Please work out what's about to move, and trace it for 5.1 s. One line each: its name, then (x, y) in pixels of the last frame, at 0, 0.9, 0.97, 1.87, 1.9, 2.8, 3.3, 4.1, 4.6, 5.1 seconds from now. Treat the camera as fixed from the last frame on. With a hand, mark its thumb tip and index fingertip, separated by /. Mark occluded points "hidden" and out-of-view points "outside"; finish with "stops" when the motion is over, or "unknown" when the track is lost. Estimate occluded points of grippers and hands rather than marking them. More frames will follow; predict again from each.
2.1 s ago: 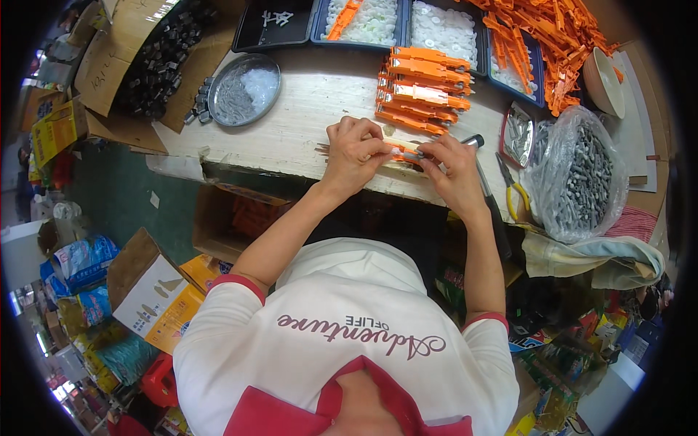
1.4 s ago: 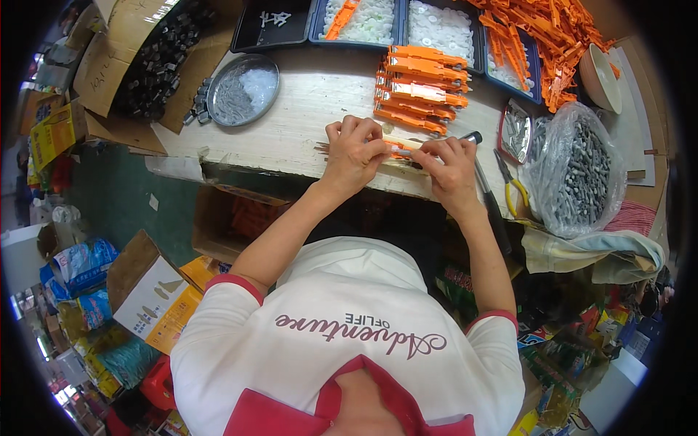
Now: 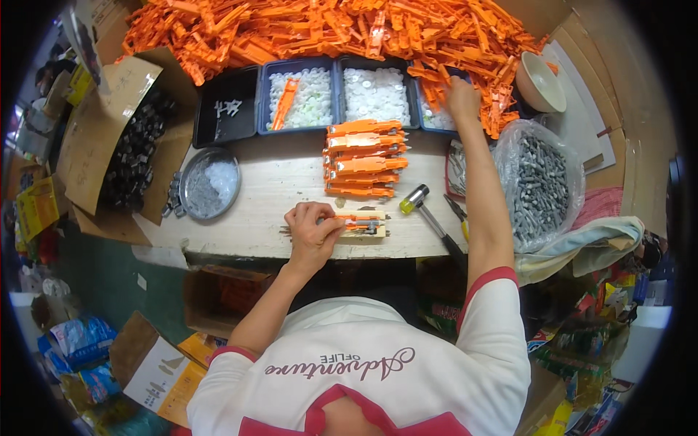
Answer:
yellow and black faced mallet: (434, 225) (434, 225) (434, 225) (428, 221) (431, 219) (391, 231) (398, 225) (360, 214) (335, 213) (381, 193)
orange plastic housing half: (356, 223) (332, 223) (331, 223) (353, 221) (355, 221) (348, 220) (357, 219) (343, 219) (337, 217) (351, 221)
orange plastic cover half: (445, 75) (332, 217) (331, 217) (349, 217) (351, 217) (345, 216) (354, 215) (340, 216) (333, 216) (346, 217)
left hand: (342, 226)/(343, 224) (324, 228)/(318, 198) (323, 227)/(318, 198) (316, 226)/(339, 216) (316, 226)/(340, 217) (315, 220)/(349, 219) (315, 219)/(348, 217) (321, 221)/(327, 199) (350, 253)/(360, 236) (342, 243)/(351, 231)
right hand: (448, 85)/(456, 82) (342, 223)/(339, 211) (341, 223)/(337, 212) (415, 206)/(422, 188) (422, 208)/(429, 192) (395, 230)/(399, 226) (398, 226)/(405, 224) (368, 204)/(375, 204) (345, 206)/(346, 198) (385, 197)/(386, 189)

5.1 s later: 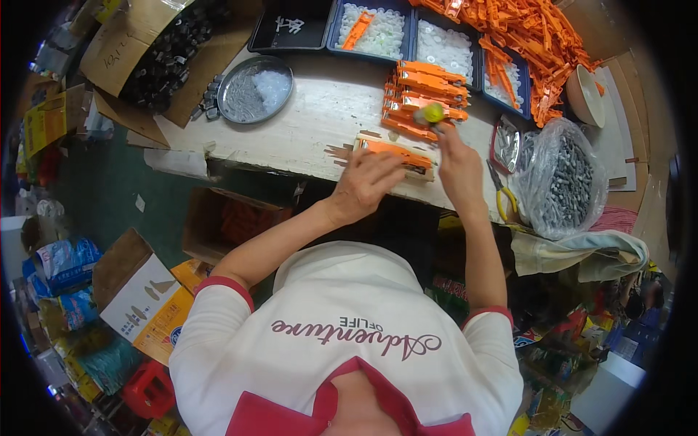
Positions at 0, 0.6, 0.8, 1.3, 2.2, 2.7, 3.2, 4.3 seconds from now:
yellow and black faced mallet: (443, 134) (473, 180) stops
orange plastic housing half: (399, 159) (429, 82) (432, 81) hidden hidden hidden hidden hidden
orange plastic cover half: (398, 153) (432, 78) stops
orange plastic housing half: hidden hidden hidden hidden hidden (417, 16) (399, 155) (412, 155)
small metal clip: hidden hidden hidden hidden (199, 125) (205, 120) (195, 130) (364, 147)
left hand: (383, 180)/(398, 169) (414, 111)/(431, 107) (426, 105)/(436, 103) (359, 94)/(366, 83) (199, 127)/(194, 119) (207, 122)/(199, 117) (204, 130)/(199, 125) (369, 142)/(366, 139)
right hand: (438, 143)/(440, 137) (480, 180)/(482, 166) (490, 169)/(491, 159) (438, 14)/(433, 9) outside (433, 36)/(429, 23) (384, 166)/(386, 139) (404, 160)/(407, 144)

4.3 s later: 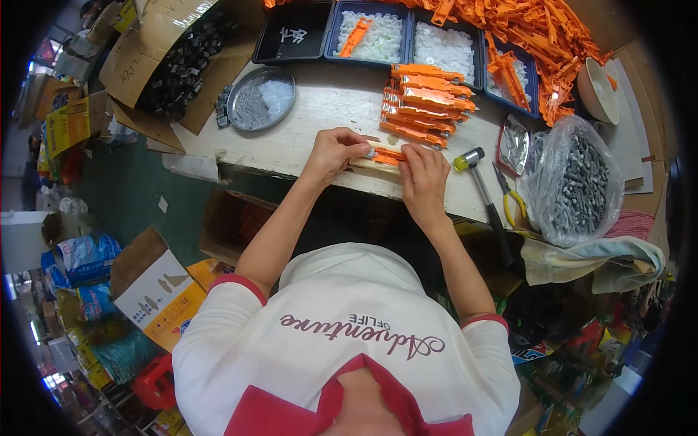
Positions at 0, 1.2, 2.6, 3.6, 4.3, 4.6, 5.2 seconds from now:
orange plastic housing half: (397, 158) (402, 160) (402, 160) (402, 160) (386, 156) stops
left hand: (369, 147)/(367, 145) (375, 47)/(369, 47) (396, 168)/(403, 162) (394, 173)/(397, 154) (385, 160)/(390, 149) (371, 150)/(374, 141) (378, 156)/(375, 150)
right hand: (404, 164)/(406, 148) (514, 154)/(515, 153) (422, 148)/(422, 143) (419, 157)/(418, 151) (397, 155)/(398, 152) (395, 155)/(395, 151) (395, 155)/(390, 152)

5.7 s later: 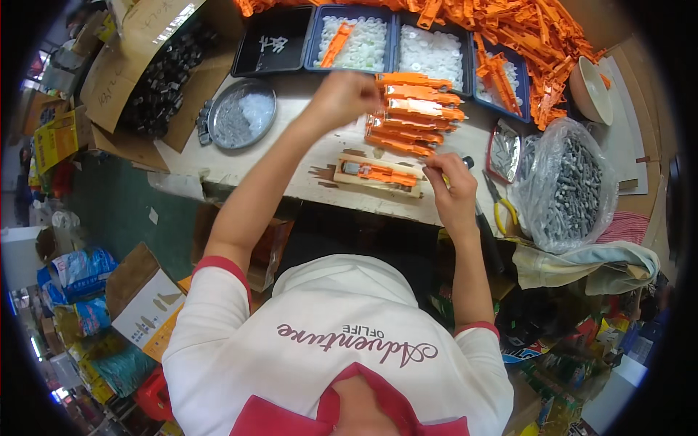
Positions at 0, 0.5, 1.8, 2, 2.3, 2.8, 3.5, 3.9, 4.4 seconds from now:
orange plastic housing half: (388, 174) (388, 174) (388, 174) (388, 174) (382, 172) (372, 169) (383, 171) (400, 177) (400, 177)
small white plastic gear: hidden hidden (392, 182) (385, 171) (385, 167) (372, 166) hidden hidden hidden
left hand: (380, 111)/(377, 105) (411, 58)/(414, 58) (383, 183)/(388, 177) (377, 175)/(379, 171) (378, 170)/(380, 166) (367, 178)/(368, 163) (371, 176)/(373, 167) (463, 123)/(464, 118) (488, 93)/(485, 92)
right hand: (429, 169)/(431, 163) (445, 179)/(446, 173) (397, 172)/(400, 171) (394, 173)/(395, 168) (392, 174)/(392, 171) (383, 175)/(382, 170) (399, 176)/(391, 164) (499, 152)/(499, 147) (498, 149)/(497, 146)

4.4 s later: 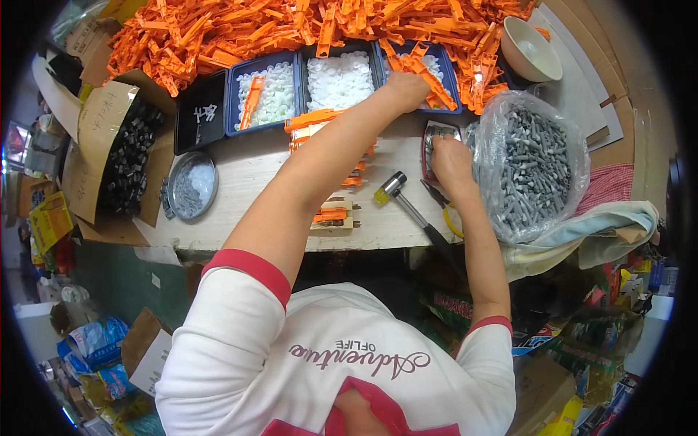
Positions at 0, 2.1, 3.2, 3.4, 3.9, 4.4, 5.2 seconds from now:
left hand: (415, 96)/(413, 95) (316, 218)/(314, 206) (304, 218)/(301, 207) (310, 217)/(307, 213) (311, 218)/(308, 215) (314, 215)/(311, 210) (215, 108)/(211, 105)
right hand: (439, 150)/(439, 147) (329, 213)/(330, 208) (328, 216)/(326, 212) (328, 215)/(326, 212) (325, 217)/(317, 213) (352, 198)/(348, 192) (522, 170)/(530, 158)

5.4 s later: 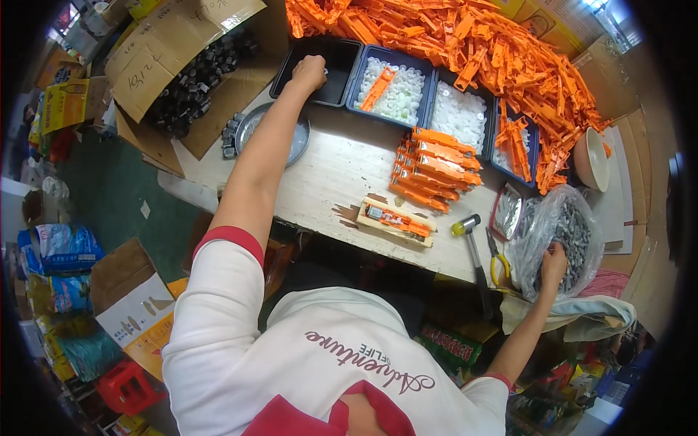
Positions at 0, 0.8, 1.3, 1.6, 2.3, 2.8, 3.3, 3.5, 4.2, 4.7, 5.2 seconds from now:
grey plastic slider rod: hidden hidden (550, 227) (550, 233) (393, 216) (398, 224) (432, 231) (428, 230) (418, 225) stops
small white plastic pin: (325, 71) (302, 92) (278, 142) (275, 142) (367, 202) (381, 210) (392, 216) (397, 215) (402, 218) (402, 219) hidden
left hand: (320, 80)/(321, 71) (293, 101)/(296, 93) (276, 147)/(278, 143) (273, 147)/(275, 144) (361, 208)/(367, 201) (375, 220)/(383, 216) (392, 222)/(396, 210) (397, 223)/(399, 212) (395, 223)/(396, 218) stops
right hand: (547, 251)/(552, 245) (568, 245)/(572, 241) (549, 227)/(553, 217) (546, 233)/(551, 223) (397, 226)/(399, 212) (399, 229)/(396, 224) (437, 236)/(437, 231) (432, 234)/(433, 231) (425, 227)/(430, 227) (426, 224)/(436, 226) (404, 107)/(413, 107)

